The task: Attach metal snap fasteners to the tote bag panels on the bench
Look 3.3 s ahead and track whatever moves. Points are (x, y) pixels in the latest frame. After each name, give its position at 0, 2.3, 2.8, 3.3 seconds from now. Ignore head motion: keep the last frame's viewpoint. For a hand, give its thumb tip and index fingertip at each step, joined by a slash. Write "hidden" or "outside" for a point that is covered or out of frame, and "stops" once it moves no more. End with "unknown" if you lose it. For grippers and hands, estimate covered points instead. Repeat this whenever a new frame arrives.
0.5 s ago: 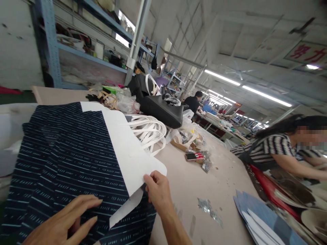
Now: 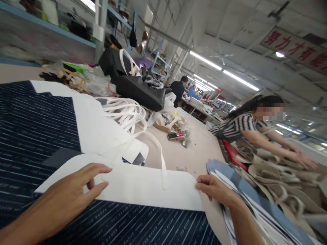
navy and white tote panel: (118, 208) outside (120, 242) (131, 237)
right hand: (194, 186)/(199, 191) (148, 227)/(140, 232) unknown

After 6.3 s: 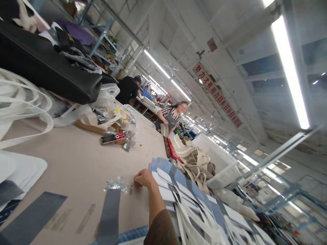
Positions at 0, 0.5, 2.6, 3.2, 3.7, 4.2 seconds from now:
small metal backing washer: (135, 182) outside outside outside outside outside
right hand: (130, 179)/(133, 180) (83, 238)/(83, 242) unknown

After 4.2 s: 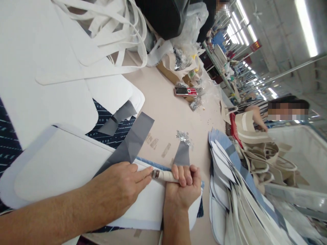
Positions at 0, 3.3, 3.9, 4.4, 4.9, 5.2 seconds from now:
navy and white tote panel: (100, 187) hidden outside outside stops
tape-wrapped hand tool: (171, 176) hidden (326, 228) (266, 213) (264, 234) outside
metal snap fastener: hidden hidden hidden (137, 178) (127, 193) (121, 178)
right hand: (200, 165)/(193, 173) outside/(314, 238) (316, 218)/(318, 221) (259, 202)/(251, 190) (207, 178)/(208, 170) (116, 239)/(98, 234)

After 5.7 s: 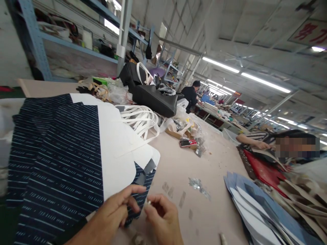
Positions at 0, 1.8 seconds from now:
navy and white tote panel: (89, 160) (112, 197)
right hand: (143, 200)/(143, 199) (188, 205)/(186, 205)

